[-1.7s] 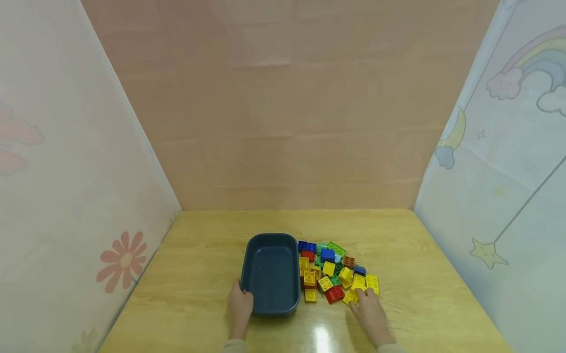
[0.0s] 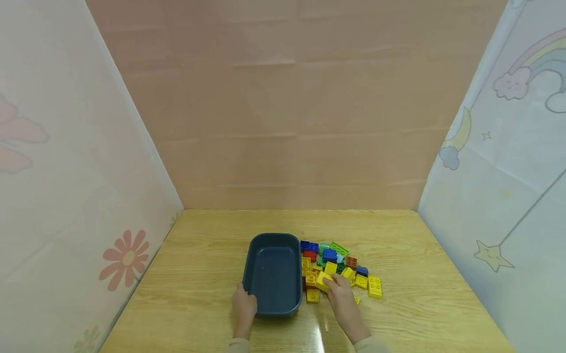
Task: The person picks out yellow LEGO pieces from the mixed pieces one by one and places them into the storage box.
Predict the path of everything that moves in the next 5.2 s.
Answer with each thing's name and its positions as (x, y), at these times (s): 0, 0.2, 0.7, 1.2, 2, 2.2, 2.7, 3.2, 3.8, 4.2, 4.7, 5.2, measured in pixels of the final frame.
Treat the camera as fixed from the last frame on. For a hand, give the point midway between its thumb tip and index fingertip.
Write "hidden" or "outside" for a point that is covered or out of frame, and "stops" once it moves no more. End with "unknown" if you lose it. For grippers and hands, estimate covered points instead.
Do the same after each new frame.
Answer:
yellow LEGO brick: (324, 281) (305, 283) (277, 293) (262, 299) stops
long yellow LEGO brick: (375, 286) (375, 286) (375, 286) (375, 286) (375, 286) (375, 286) (375, 286) (375, 286) (375, 284) (375, 282) (375, 280) (371, 269)
right hand: (330, 289) (311, 292) (281, 302) (267, 307) (268, 308) (268, 302) (292, 272) (341, 261) (372, 277) (376, 284) (379, 285) (374, 274)

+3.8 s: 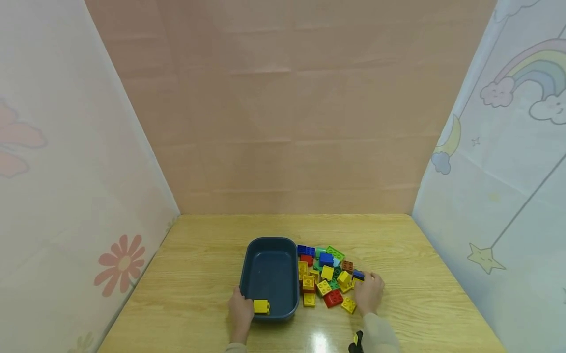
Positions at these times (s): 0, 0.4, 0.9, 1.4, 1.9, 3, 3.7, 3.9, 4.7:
long yellow LEGO brick: (371, 287) (371, 285) (371, 283) (367, 272) (346, 261) (271, 282) (270, 297) stops
right hand: (368, 280) (372, 287) (375, 288) (370, 277) (348, 266) (273, 292) (271, 307) stops

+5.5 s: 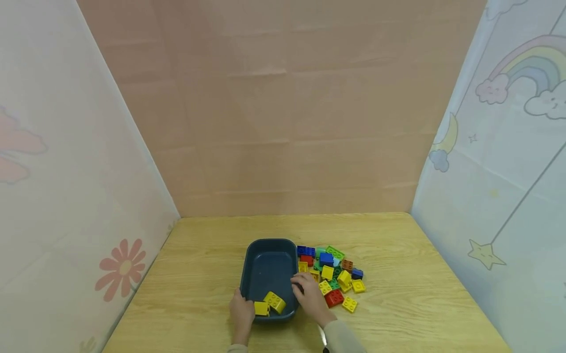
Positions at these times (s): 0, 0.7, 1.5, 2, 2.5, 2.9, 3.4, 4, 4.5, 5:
square yellow LEGO brick: (350, 304) (349, 303) (348, 302) (351, 299) (341, 280) (320, 260) (287, 256) (274, 285) hidden hidden
right hand: (295, 288) (345, 293) (354, 308) (356, 306) (345, 284) (323, 263) (288, 260) (279, 292) (280, 296) (282, 300)

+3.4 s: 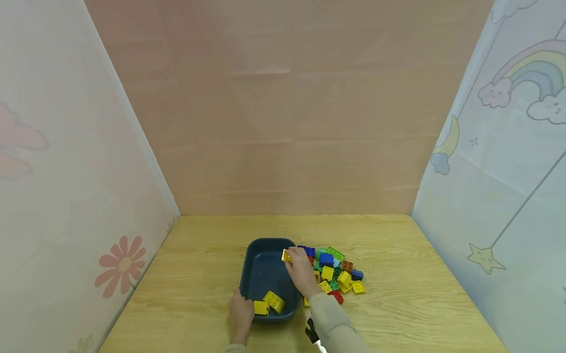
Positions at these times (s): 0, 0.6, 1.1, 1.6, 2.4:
square yellow LEGO brick: (287, 256) (273, 285) hidden hidden (278, 290)
right hand: (288, 260) (278, 292) (279, 296) (281, 300) (296, 268)

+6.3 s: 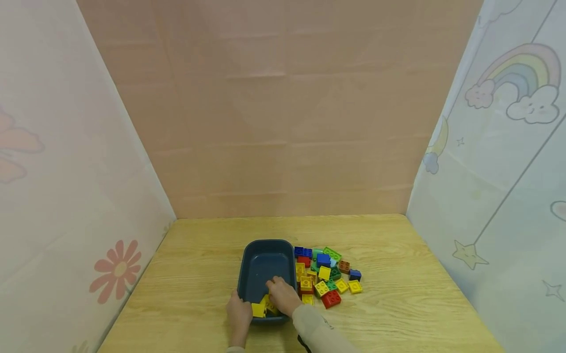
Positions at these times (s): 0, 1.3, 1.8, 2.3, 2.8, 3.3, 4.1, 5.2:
square yellow LEGO brick: (356, 286) (356, 286) (356, 286) (356, 286) (354, 285) (352, 285) (351, 279) (283, 263)
right hand: (271, 296) (278, 284) (297, 276) (329, 275) (353, 283) (355, 287) (356, 285) (283, 272)

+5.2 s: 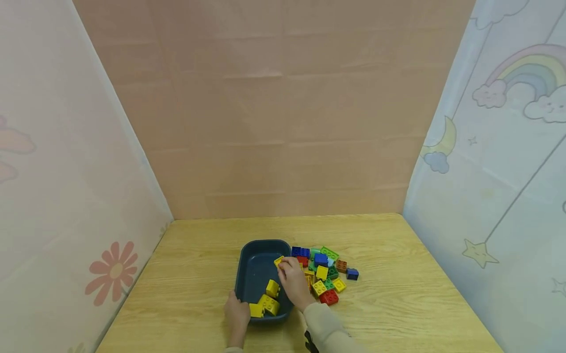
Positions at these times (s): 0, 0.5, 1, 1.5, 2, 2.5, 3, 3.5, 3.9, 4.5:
square yellow LEGO brick: (280, 263) (262, 279) (259, 293) (249, 297) stops
square yellow LEGO brick: (339, 285) (339, 285) (339, 285) (339, 285) (339, 285) (338, 285) (338, 284) (338, 284) (338, 282) (323, 263)
right hand: (281, 272) (263, 290) (262, 301) (262, 305) (278, 287) (324, 276) (339, 283) (340, 289) (342, 287) (326, 271)

